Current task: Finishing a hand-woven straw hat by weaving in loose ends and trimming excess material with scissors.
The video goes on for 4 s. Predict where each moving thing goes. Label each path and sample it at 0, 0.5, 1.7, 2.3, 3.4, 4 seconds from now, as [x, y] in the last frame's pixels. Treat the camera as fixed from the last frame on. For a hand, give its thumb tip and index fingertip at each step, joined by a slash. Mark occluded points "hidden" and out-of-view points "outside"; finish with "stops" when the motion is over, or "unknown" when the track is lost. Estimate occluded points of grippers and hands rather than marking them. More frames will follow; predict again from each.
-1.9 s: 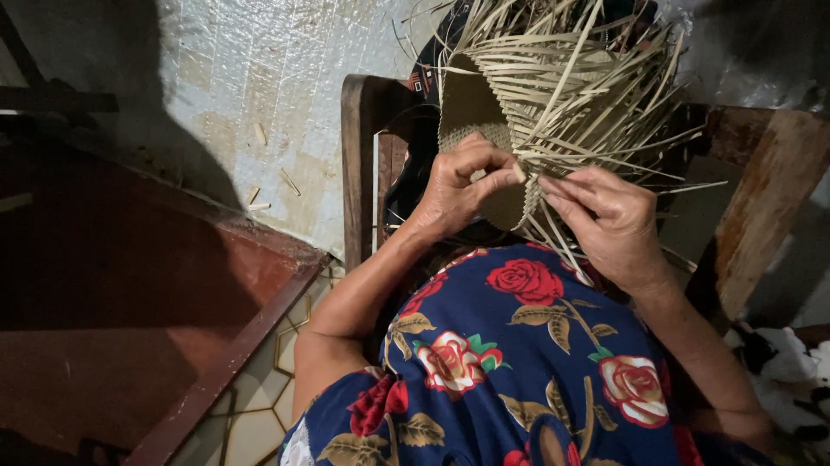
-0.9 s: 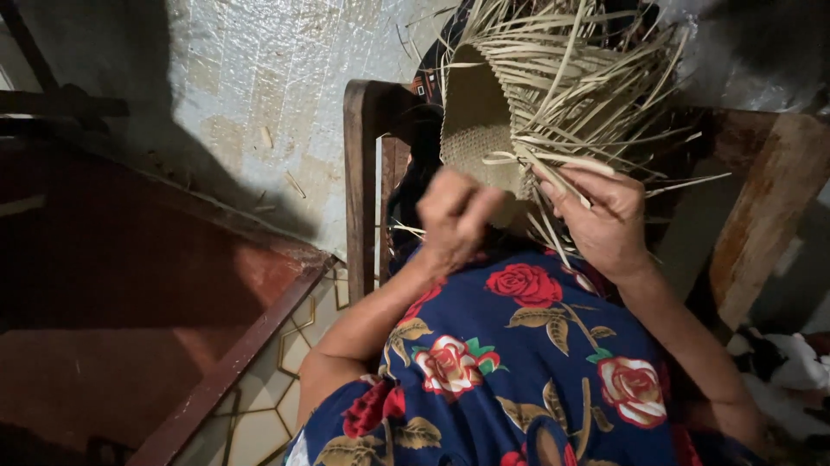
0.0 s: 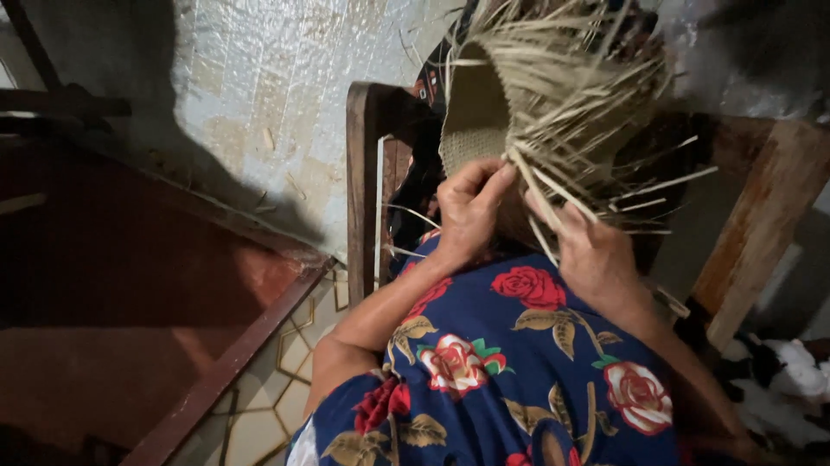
thin wooden weaving needle: [664, 296] [707, 321] [679, 260] [686, 265] [653, 269] [662, 269]
left hand: [512, 163]/[510, 162] [520, 156]/[515, 161] [506, 152]/[503, 175] [510, 157]/[510, 176] [521, 169]/[505, 194] [512, 166]/[507, 160]
right hand: [557, 220]/[544, 201] [602, 243]/[561, 208] [557, 187]/[531, 163] [562, 194]/[531, 170] [547, 201]/[534, 186] [543, 192]/[533, 179]

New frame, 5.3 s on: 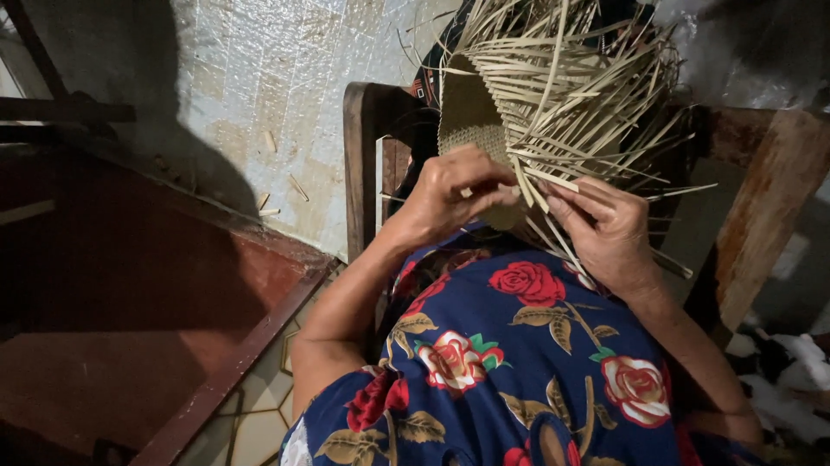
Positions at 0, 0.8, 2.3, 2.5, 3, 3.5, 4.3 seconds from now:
thin wooden weaving needle: [668, 261] [670, 258] hidden [639, 279] [688, 314] [692, 302] [700, 280]
left hand: [516, 199]/[511, 193] [521, 187]/[515, 182] [526, 182]/[517, 183] [525, 183]/[513, 186] [522, 170]/[510, 180] [520, 168]/[498, 189] [503, 138]/[504, 163]
right hand: [543, 193]/[540, 190] [544, 202]/[543, 202] [549, 202]/[531, 181] [537, 202]/[530, 192] [580, 233]/[547, 206] [601, 230]/[586, 225] [589, 206]/[565, 179]

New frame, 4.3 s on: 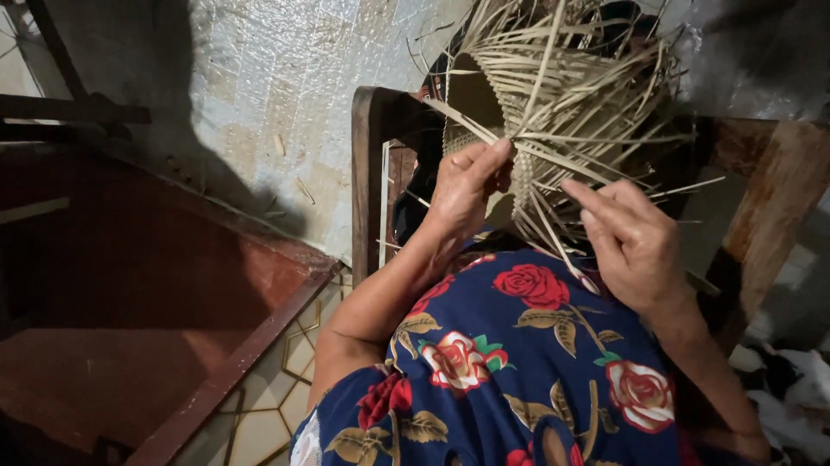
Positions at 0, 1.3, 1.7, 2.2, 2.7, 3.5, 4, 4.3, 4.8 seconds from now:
thin wooden weaving needle: [698, 282] [697, 261] [661, 284] [652, 277] stops
left hand: [507, 142]/[508, 166] [523, 167]/[518, 184] [523, 170]/[517, 191] [524, 171]/[513, 194] [524, 172]/[512, 193] [524, 172]/[518, 192] [480, 182]/[479, 157] [509, 176]/[505, 174] [485, 179]/[491, 172]
right hand: [589, 209]/[566, 182] [561, 199]/[530, 179] [547, 198]/[531, 178] [543, 202]/[532, 186] [547, 200]/[538, 184] [543, 197]/[537, 185] [544, 197]/[536, 186] stops

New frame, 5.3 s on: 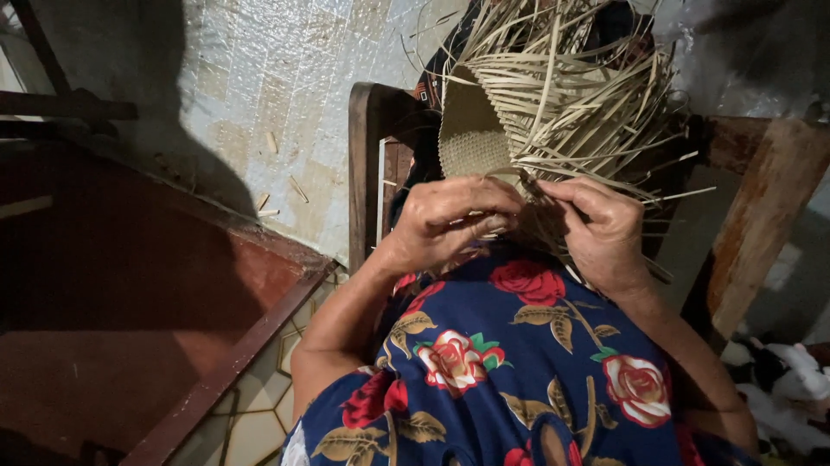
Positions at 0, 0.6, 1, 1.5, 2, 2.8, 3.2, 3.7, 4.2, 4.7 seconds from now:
thin wooden weaving needle: [658, 271] [655, 267] [657, 260] [664, 254] [658, 259] [640, 266] [668, 301] [712, 319] [695, 290] [677, 258]
left hand: [515, 225]/[524, 220] [522, 191]/[517, 182] [522, 184]/[517, 175] [525, 189]/[517, 175] [525, 189]/[512, 166] [521, 178]/[512, 180] [515, 179]/[507, 176] [517, 170]/[509, 181] [519, 173]/[511, 186] [497, 166]/[495, 181]
right hand: [553, 197]/[536, 186] [544, 197]/[536, 187] [539, 196]/[532, 189] [538, 196]/[528, 189] [537, 196]/[525, 187] [535, 194]/[517, 181] [553, 219]/[520, 194] [600, 246]/[563, 216] [607, 197]/[622, 153] [549, 192]/[525, 175]

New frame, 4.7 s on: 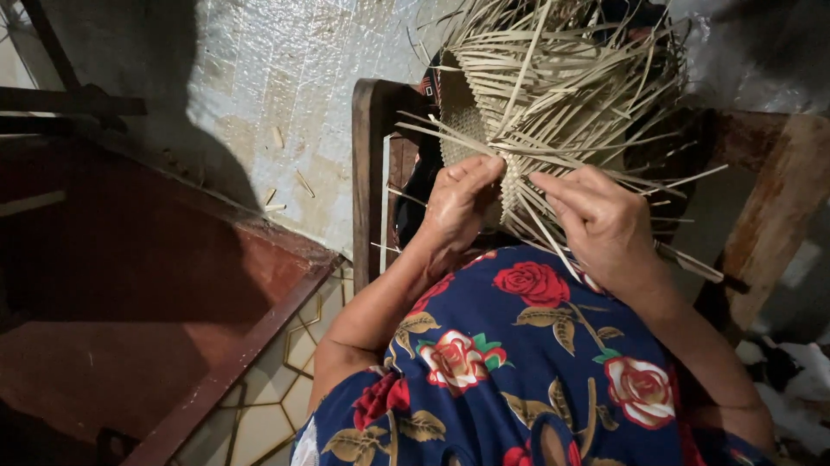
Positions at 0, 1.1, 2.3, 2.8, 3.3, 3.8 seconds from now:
thin wooden weaving needle: [682, 260] [679, 272] [650, 273] [655, 273] stops
left hand: [499, 164]/[497, 180] [514, 178]/[510, 198] [509, 178]/[505, 195] [520, 179]/[518, 169] [513, 171]/[520, 160] [524, 186]/[527, 172]
right hand: [552, 192]/[526, 174] [544, 204]/[520, 188] [541, 196]/[535, 188] [543, 194]/[534, 186] [545, 196]/[536, 188] [552, 200]/[542, 193]

